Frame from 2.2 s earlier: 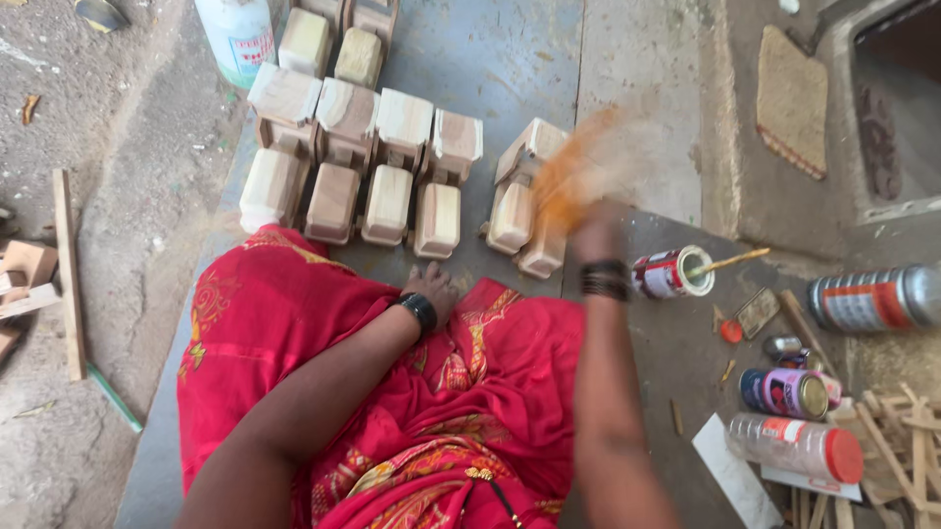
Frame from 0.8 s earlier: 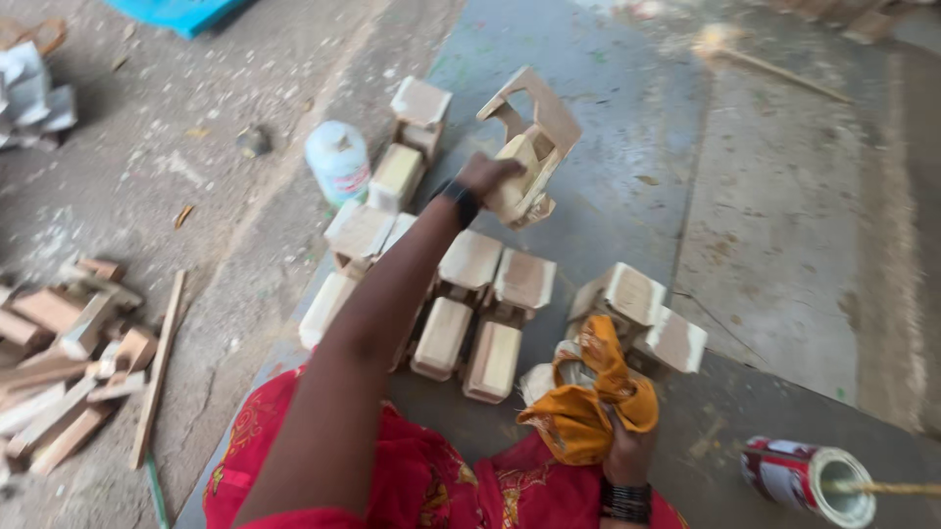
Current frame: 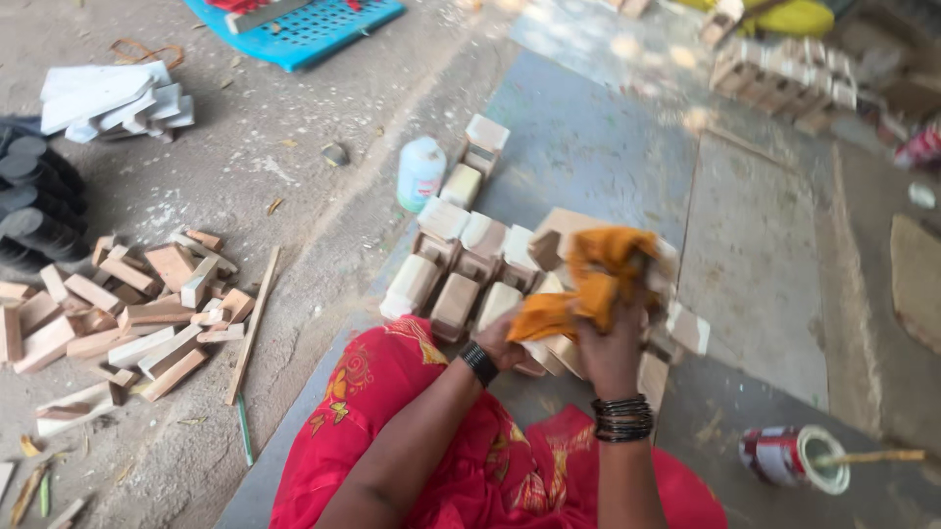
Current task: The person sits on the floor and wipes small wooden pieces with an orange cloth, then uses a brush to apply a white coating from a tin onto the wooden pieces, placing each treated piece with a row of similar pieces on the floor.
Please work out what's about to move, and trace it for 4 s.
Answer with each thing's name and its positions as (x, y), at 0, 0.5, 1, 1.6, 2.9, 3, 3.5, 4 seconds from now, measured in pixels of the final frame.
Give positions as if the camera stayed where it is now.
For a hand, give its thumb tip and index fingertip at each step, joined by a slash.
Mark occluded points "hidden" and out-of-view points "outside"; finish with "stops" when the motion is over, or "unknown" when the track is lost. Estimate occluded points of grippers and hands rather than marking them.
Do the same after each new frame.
orange cloth: (600, 279) (596, 311) (637, 361) (679, 329) (670, 431) (664, 428) (656, 434) (665, 432)
wooden toy car with yellowish hood: (559, 272) (573, 262) (559, 273) (618, 317) (625, 201) (629, 210) (608, 237) (624, 247)
left hand: (533, 308)/(560, 303) (553, 308)/(572, 291) (553, 311)/(558, 288) (592, 401)/(592, 343) (610, 237)/(597, 202) (610, 242)/(600, 213) (585, 267)/(579, 244) (593, 364)/(579, 318)
right hand: (584, 303)/(632, 272) (615, 340)/(643, 314) (623, 397)/(656, 379) (659, 348)/(700, 341) (714, 444)/(710, 430) (710, 442)/(705, 428) (698, 449)/(688, 436) (711, 450)/(707, 435)

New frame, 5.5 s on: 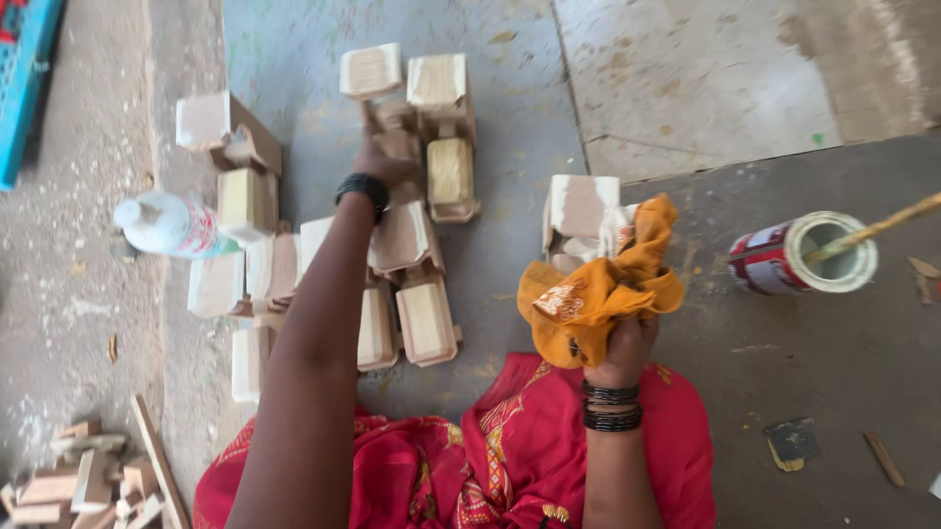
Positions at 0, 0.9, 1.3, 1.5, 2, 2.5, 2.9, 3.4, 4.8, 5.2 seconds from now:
orange cloth: (606, 289) (614, 284) (603, 272) (459, 302) (875, 348) (538, 381) (668, 332) (561, 363) (937, 398) (883, 424)
wooden toy car with pale yellow hood: (235, 165) (235, 106) (333, 279) (426, 317) (479, 332) (471, 315) (510, 321) (530, 304) (501, 322) (498, 314)
left hand: (420, 150)/(370, 111) (269, 133)/(262, 130) (303, 293)/(339, 261) (414, 346)/(432, 299) (502, 360)/(471, 294) (496, 347)/(446, 276) (531, 351)/(529, 309) (531, 326)/(508, 291) (525, 377)/(504, 327) (523, 367)/(504, 318)
right hand: (624, 294)/(630, 273) (636, 289)/(639, 266) (618, 277)/(628, 245) (506, 307)/(523, 266) (635, 384)/(645, 341) (600, 407)/(576, 374) (681, 336)/(726, 298) (575, 399)/(555, 357) outside (777, 327)/(822, 287)

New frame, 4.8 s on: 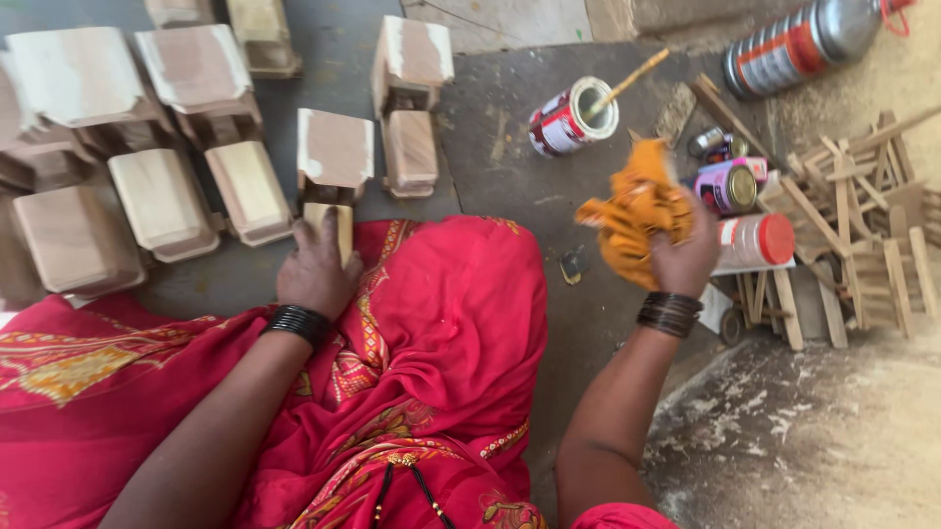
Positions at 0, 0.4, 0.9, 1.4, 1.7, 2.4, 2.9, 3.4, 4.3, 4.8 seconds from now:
orange cloth: (640, 213) (614, 243) stops
red and white paint tin: (573, 118) (573, 118) (573, 118) (573, 118) (573, 118) (573, 118) (573, 118) (573, 118) (567, 115) (513, 161)
wooden toy car with pale yellow hood: (332, 184) (327, 177) (334, 82) outside stops
wooden toy car with brown hood: (410, 106) (410, 106) (415, 76) outside outside outside stops
wooden toy car with brown roof and cream hood: (223, 132) (223, 132) (223, 132) (223, 132) (223, 132) (311, 124) (422, 97) (432, 103) stops
wooden toy car with cream roof and hood: (125, 144) (125, 144) (125, 144) (125, 144) (125, 144) (99, 111) (278, 127) (369, 108) stops
left hand: (359, 258)/(329, 209) (355, 250)/(326, 201) (368, 165)/(342, 120) (355, 24)/outside (367, 185)/(346, 141) (212, 184)/(145, 149) (315, 186)/(294, 140) (380, 203)/(354, 151) (351, 327)/(338, 325) (358, 322)/(347, 322)
right hand: (660, 232)/(682, 191) (556, 178)/(581, 143) (396, 145)/(425, 90) (357, 77)/(383, 31) (365, 66)/(381, 10) (340, 201)/(339, 129) (419, 164)/(438, 86) (447, 124)/(476, 74) (551, 113)/(636, 83) (498, 181)/(576, 127)

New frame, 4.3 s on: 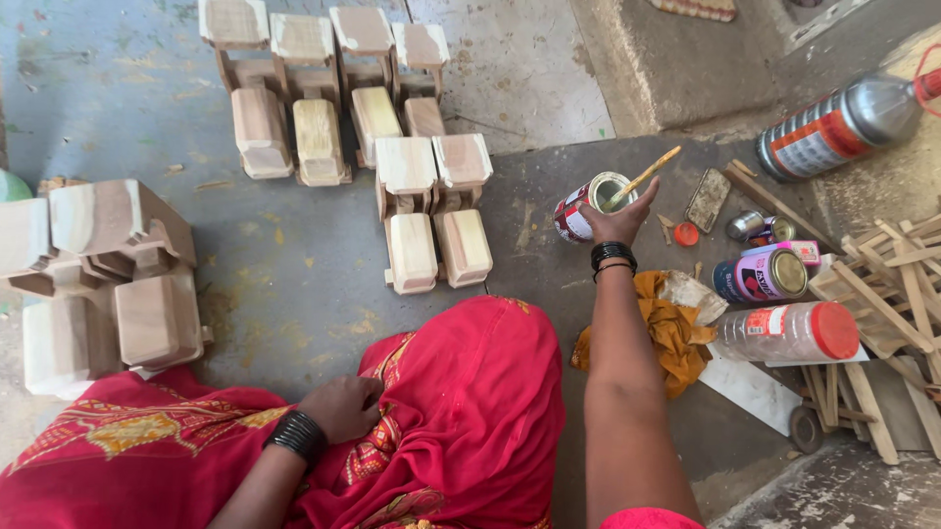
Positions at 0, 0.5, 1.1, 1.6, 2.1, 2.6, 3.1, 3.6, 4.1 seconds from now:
red and white paint tin: (593, 209) (538, 252) stops
wooden toy car with brown roof and hood: (140, 272) (140, 272) (140, 272) (140, 272) (140, 272) (193, 228) (359, 219) (352, 230) (352, 230)
wooden toy car with pale white-edged hood: (47, 294) (47, 294) (47, 294) (47, 294) (47, 294) (82, 241) (265, 211) (265, 239) (256, 251)
left hand: (379, 409)/(368, 407) (386, 405)/(377, 404) outside outside (68, 304)/(15, 297) (161, 268)/(119, 263) (322, 263)/(276, 244) (313, 284)/(274, 251) (348, 352)/(333, 311)
right hand: (579, 206)/(662, 177) (527, 269)/(602, 219) (581, 299)/(581, 284) (427, 338)/(414, 310) (311, 323)/(296, 298) (207, 314)/(198, 259) (357, 281)/(348, 236) (620, 212)/(652, 193) (539, 223)/(572, 199)

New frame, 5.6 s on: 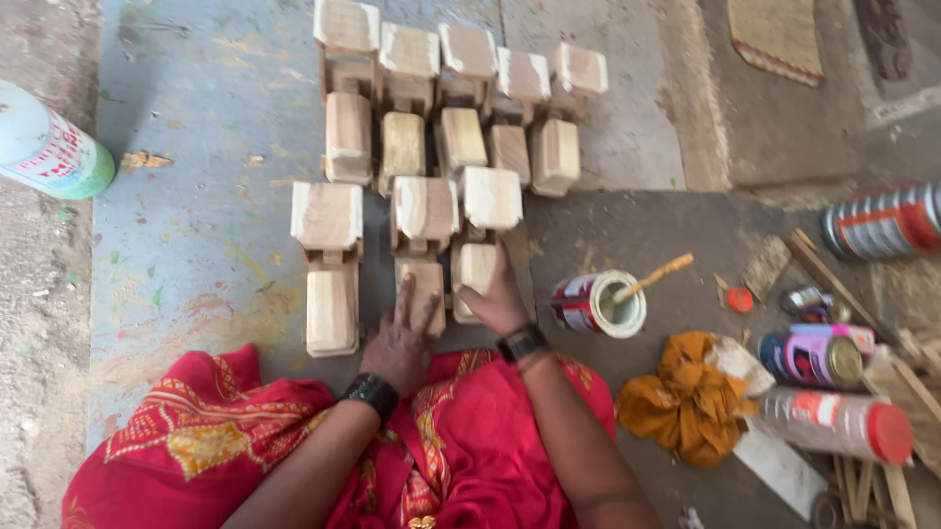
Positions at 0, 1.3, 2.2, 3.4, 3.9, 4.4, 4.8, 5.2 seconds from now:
red and white paint tin: (598, 304) (598, 304) (598, 304) (598, 304) (598, 304) (552, 290) (449, 287) (452, 288)
paintbrush with yellow handle: (654, 276) (654, 276) (654, 276) (654, 276) (654, 276) (654, 276) (654, 276) (466, 264)
wooden toy car with cream roof and hood: (482, 242) (607, 138) stops
wooden toy car with brown roof and hood: (422, 253) (422, 255) (693, 165) (658, 141) (646, 154) stops
wooden toy car with pale white-edged hood: (329, 264) (329, 264) (330, 248) (329, 247) (331, 241) (333, 226) (329, 233) (330, 264)
left hand: (420, 349)/(435, 289) (426, 360)/(432, 296) (364, 321)/(326, 264) (354, 327)/(328, 271) (359, 319)/(328, 262) (366, 296)/(336, 241) (361, 299)/(338, 246) (441, 344)/(415, 268)
right hand: (465, 277)/(507, 227) (530, 194)/(551, 176) (637, 212)/(751, 192) (643, 176)/(702, 132) (615, 295)/(717, 294) (539, 283)/(630, 238) (430, 290)/(509, 222) (460, 281)/(470, 260)

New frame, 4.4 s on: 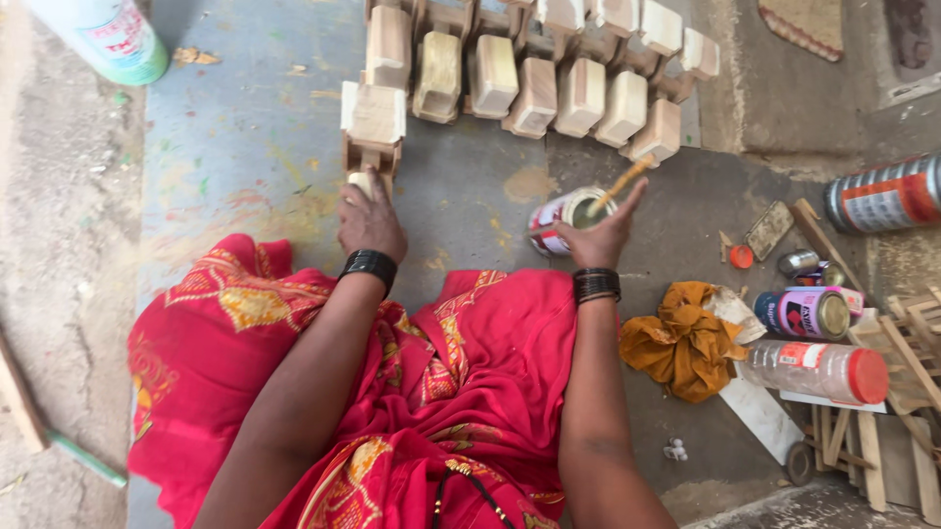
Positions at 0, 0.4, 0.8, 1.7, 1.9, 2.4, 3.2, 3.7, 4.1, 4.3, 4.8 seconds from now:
red and white paint tin: (570, 222) (478, 203) (480, 207) (483, 210) (482, 209) (482, 210) (482, 210) (486, 209) (477, 205) stops
paintbrush with yellow handle: (619, 185) (619, 185) (489, 194) (502, 224) (506, 215) (512, 216) (506, 216) (538, 222) (554, 206) (525, 193) (502, 181)
wooden toy car with pale white-edged hood: (370, 140) (369, 141) (370, 167) stops
left hand: (389, 222)/(366, 164) (386, 223)/(370, 166) (459, 270)/(442, 193) (476, 264)/(459, 190) (476, 264)/(460, 189) (475, 268)/(454, 187) (475, 270)/(448, 188) (471, 263)/(445, 180) (447, 270)/(434, 231) (426, 315)/(423, 300) (420, 309)/(417, 285)
right hand: (555, 223)/(648, 180) (454, 216)/(535, 153) (484, 206)/(495, 187) (489, 222)/(487, 213) (497, 210)/(495, 204) (501, 213)/(502, 207) (487, 213)/(490, 207) (520, 217)/(527, 210) (546, 209)/(556, 203) (502, 202)/(508, 194) (487, 192)/(492, 184)

